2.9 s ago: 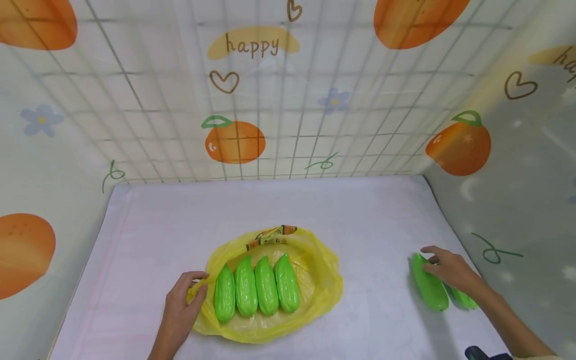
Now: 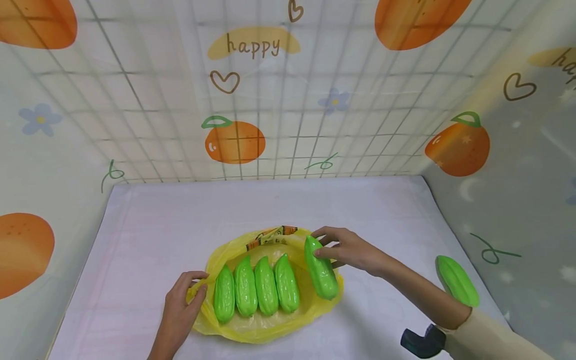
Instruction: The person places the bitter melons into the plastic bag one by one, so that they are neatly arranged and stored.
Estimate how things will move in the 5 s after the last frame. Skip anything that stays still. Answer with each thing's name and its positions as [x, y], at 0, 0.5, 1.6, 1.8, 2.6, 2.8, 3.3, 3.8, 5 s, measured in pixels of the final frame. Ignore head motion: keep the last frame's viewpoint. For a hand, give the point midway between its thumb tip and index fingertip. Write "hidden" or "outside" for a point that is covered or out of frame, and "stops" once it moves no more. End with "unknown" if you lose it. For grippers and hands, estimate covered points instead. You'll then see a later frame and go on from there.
green bitter melon: [320, 268] [306, 274] stops
green bitter melon: [457, 281] [457, 281] [457, 281] [457, 281] [457, 281] [457, 281] [457, 281] [457, 281] [444, 274]
right hand: [328, 243] [315, 251] [318, 253] [317, 253] [353, 245] [380, 240] [447, 248] [467, 257] [447, 253]

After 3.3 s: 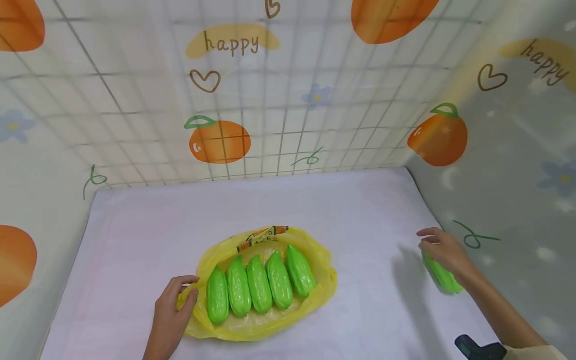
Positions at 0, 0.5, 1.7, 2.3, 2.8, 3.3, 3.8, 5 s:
green bitter melon: [441, 272] [441, 272] [420, 259] [382, 251] [350, 253] [322, 260] [300, 268] [293, 275]
right hand: [431, 237] [450, 245] [431, 242] [393, 235] [361, 234] [334, 240] [312, 249] [305, 252]

